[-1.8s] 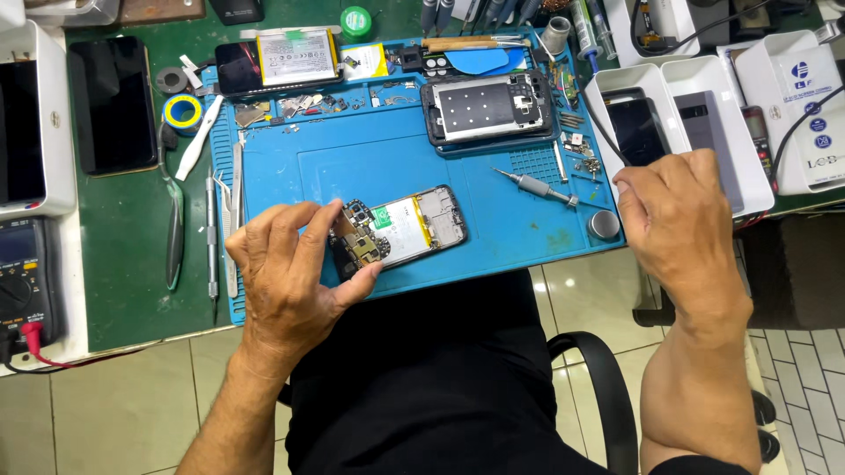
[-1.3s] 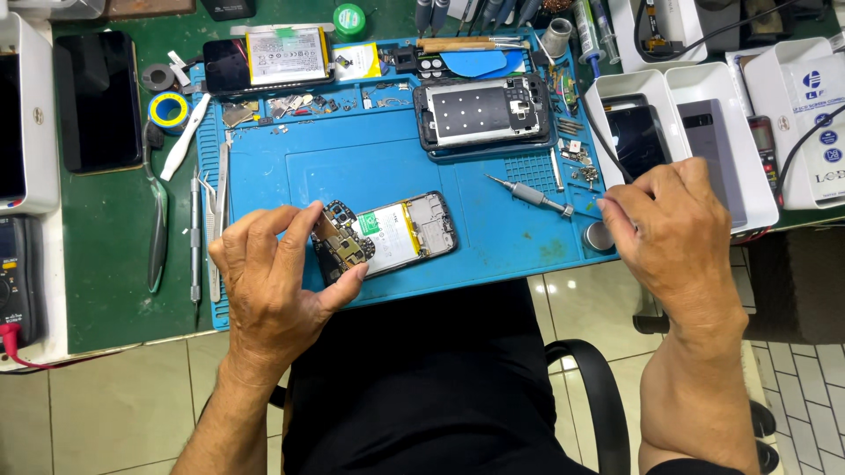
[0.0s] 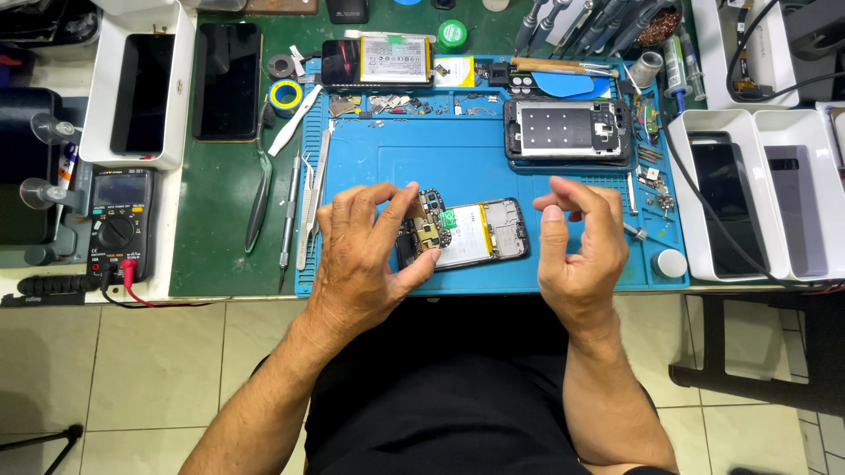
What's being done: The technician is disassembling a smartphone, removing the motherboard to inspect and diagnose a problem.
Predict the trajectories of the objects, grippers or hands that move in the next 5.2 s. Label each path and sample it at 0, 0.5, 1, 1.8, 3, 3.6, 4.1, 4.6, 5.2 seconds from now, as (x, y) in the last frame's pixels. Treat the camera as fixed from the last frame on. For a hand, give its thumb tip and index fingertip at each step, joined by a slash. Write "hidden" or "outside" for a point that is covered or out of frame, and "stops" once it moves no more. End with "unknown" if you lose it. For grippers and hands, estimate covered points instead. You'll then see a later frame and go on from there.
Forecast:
smartphone motherboard with copper shield: (429, 222) (506, 165) (558, 123) (550, 125) (550, 125) (554, 126) (551, 120) (570, 157) (528, 221)
open phone chassis with white battery: (465, 235) (465, 235) (465, 235) (465, 235) (464, 236) (459, 221) (405, 130) (426, 146) (438, 135)
left hand: (433, 251)/(412, 191) (504, 193)/(490, 150) (560, 154)/(544, 109) (440, 276)/(426, 188) (440, 280)/(426, 212) (441, 255)/(424, 190) (380, 173)/(361, 114) (410, 180)/(391, 118) (417, 164)/(410, 102)
right hand: (551, 211)/(550, 185) (523, 293)/(521, 264) (518, 289)/(524, 265) (626, 213)/(536, 234) (626, 207)/(543, 209) (537, 138)/(573, 113) (532, 115)/(567, 113) (576, 145)/(589, 121) (535, 212)/(543, 190)

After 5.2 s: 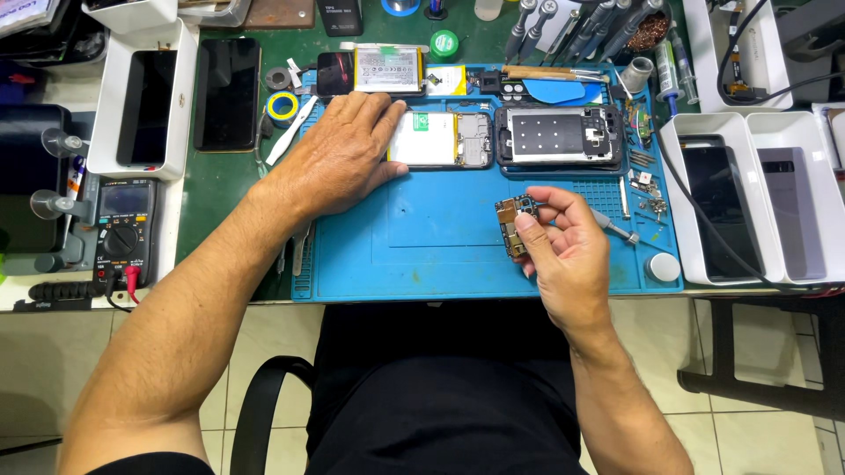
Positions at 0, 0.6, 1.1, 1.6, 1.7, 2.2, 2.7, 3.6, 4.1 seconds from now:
smartphone motherboard with copper shield: (516, 224) (554, 216) (604, 226) (497, 360) (505, 359) (509, 350) (490, 356) (515, 321) (520, 323)
left hand: (409, 169)/(401, 108) (397, 177)/(392, 148) (390, 188)/(391, 207) (621, 196)/(611, 212) (650, 201)/(631, 211) (641, 229)/(633, 216) (513, 223)/(502, 232) (637, 202)/(619, 199) (662, 212)/(637, 203)
right hand: (524, 215)/(532, 193) (560, 208)/(575, 188) (629, 224)/(651, 205) (485, 351)/(468, 339) (493, 351)/(476, 337) (500, 341)/(480, 326) (482, 354)/(461, 340) (501, 309)/(488, 293) (503, 311)/(491, 296)

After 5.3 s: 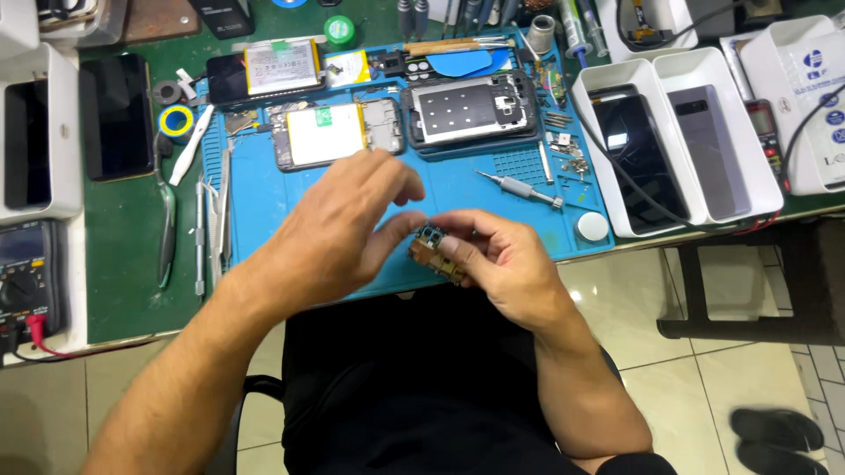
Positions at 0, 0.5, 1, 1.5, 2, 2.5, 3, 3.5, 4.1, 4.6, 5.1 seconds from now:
smartphone motherboard with copper shield: (440, 253) (388, 244) (380, 240) (371, 230) (369, 238) (365, 239) (371, 232) (387, 238) (389, 239) (391, 238) (394, 232)
left hand: (417, 210)/(412, 203) (375, 263)/(365, 212) (370, 260)/(360, 219) (357, 237)/(354, 237) (359, 234)/(357, 236) (359, 238)/(361, 238) (350, 230)/(350, 229) (435, 145)/(427, 151) (458, 103)/(459, 118) (465, 137)/(467, 136) (414, 129)/(416, 134)
right hand: (442, 249)/(427, 226) (396, 224)/(385, 198) (386, 254)/(379, 214) (380, 245)/(384, 207) (376, 253)/(374, 211) (363, 253)/(362, 211) (382, 245)/(395, 187) (396, 242)/(400, 208) (394, 246)/(394, 219) (392, 246)/(396, 218) (400, 239)/(404, 211)

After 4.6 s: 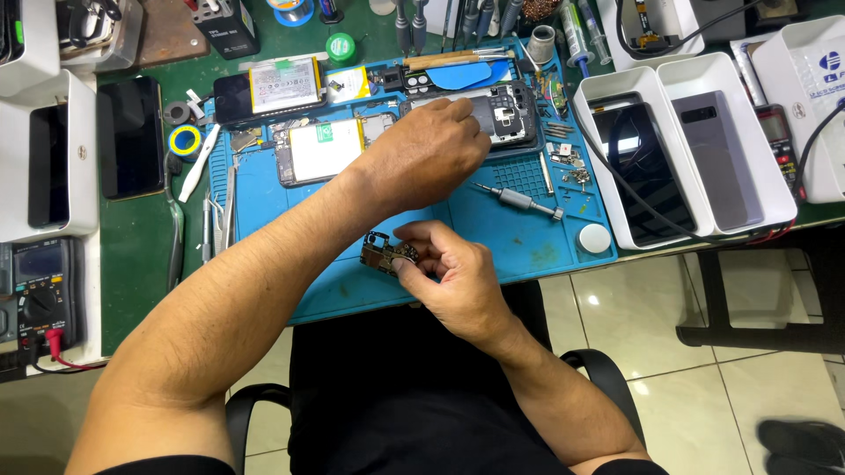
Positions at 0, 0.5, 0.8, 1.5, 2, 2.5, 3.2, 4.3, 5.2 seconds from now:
left hand: (464, 150)/(466, 150) (411, 146)/(414, 150) (345, 219)/(342, 220) (356, 236)/(351, 235) (359, 241)/(353, 243) (363, 243)/(362, 240) (404, 171)/(398, 180) (361, 275)/(346, 213) (361, 275)/(346, 231)
right hand: (391, 262)/(394, 233) (398, 255)/(402, 227) (401, 249)/(401, 223) (397, 252)/(402, 227) (374, 265)/(373, 248) (372, 268)/(371, 253) (392, 248)/(392, 234) (407, 231)/(399, 212) (411, 233)/(393, 219)

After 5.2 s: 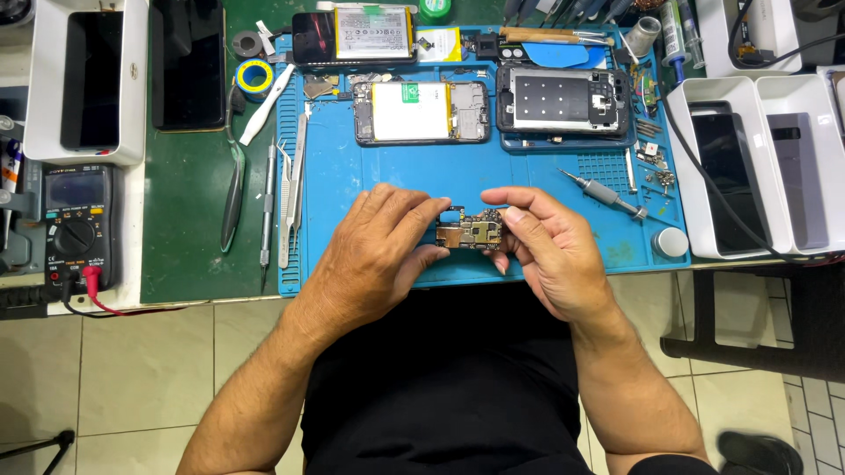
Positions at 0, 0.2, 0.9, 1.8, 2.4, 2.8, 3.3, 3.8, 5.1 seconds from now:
left hand: (446, 249)/(445, 201) (446, 249)/(439, 203) (451, 250)/(434, 207) (427, 205)/(440, 249) (422, 203)/(441, 256) unknown
right hand: (508, 212)/(484, 196) (506, 219)/(485, 201) (503, 227)/(486, 194) (501, 213)/(493, 208) stops

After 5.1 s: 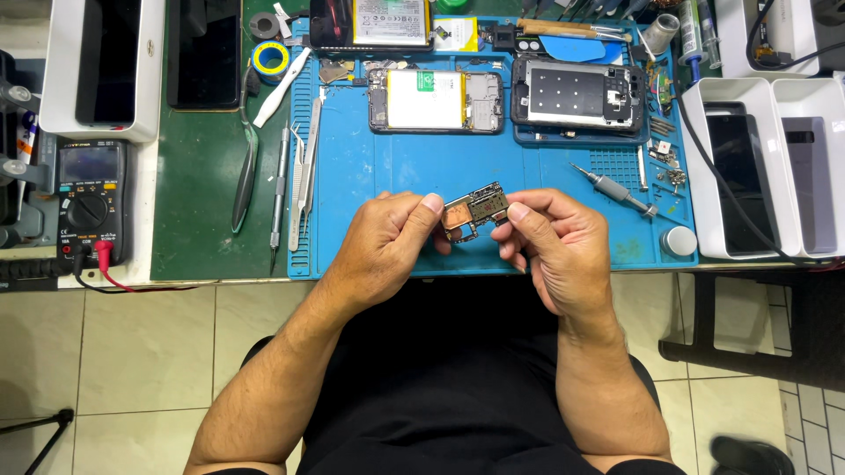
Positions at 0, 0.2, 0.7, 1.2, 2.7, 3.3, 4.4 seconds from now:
smartphone motherboard with copper shield: (474, 211) (473, 212) (472, 207) (470, 201) (471, 208) (468, 203) (458, 182)
left hand: (439, 195)/(448, 245) (438, 190)/(450, 246) (458, 215)/(453, 242) (462, 225)/(461, 227) (469, 234)/(465, 226) (465, 227)/(460, 227) (431, 180)/(443, 209)
right hand: (516, 206)/(508, 199) (515, 206)/(507, 199) (513, 204)/(506, 192) (473, 226)/(488, 179) (475, 219)/(481, 175) (470, 221)/(483, 174) (497, 182)/(483, 161)

